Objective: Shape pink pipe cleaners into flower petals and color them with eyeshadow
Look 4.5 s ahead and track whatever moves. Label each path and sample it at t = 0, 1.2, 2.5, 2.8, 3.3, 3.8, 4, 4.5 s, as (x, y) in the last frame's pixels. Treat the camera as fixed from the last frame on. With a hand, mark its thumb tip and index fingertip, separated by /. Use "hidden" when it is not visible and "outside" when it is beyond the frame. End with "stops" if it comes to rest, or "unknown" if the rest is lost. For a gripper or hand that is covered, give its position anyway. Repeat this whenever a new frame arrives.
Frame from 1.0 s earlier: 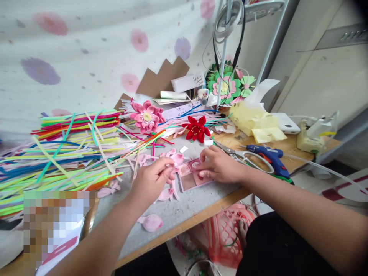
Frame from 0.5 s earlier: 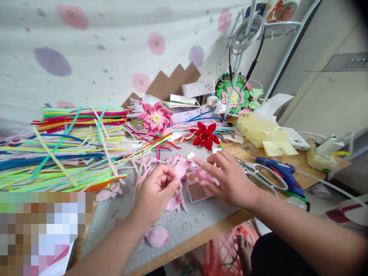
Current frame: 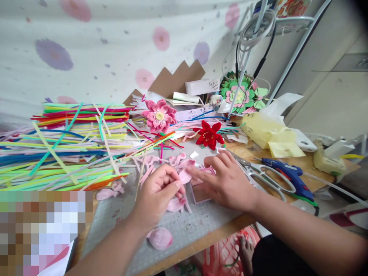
right hand: (200, 186)/(186, 171) (202, 198)/(189, 176) (206, 215)/(189, 181) (204, 211)/(189, 180) (214, 191)/(208, 180) (209, 204)/(196, 174) (205, 219)/(190, 185) (213, 202)/(201, 180)

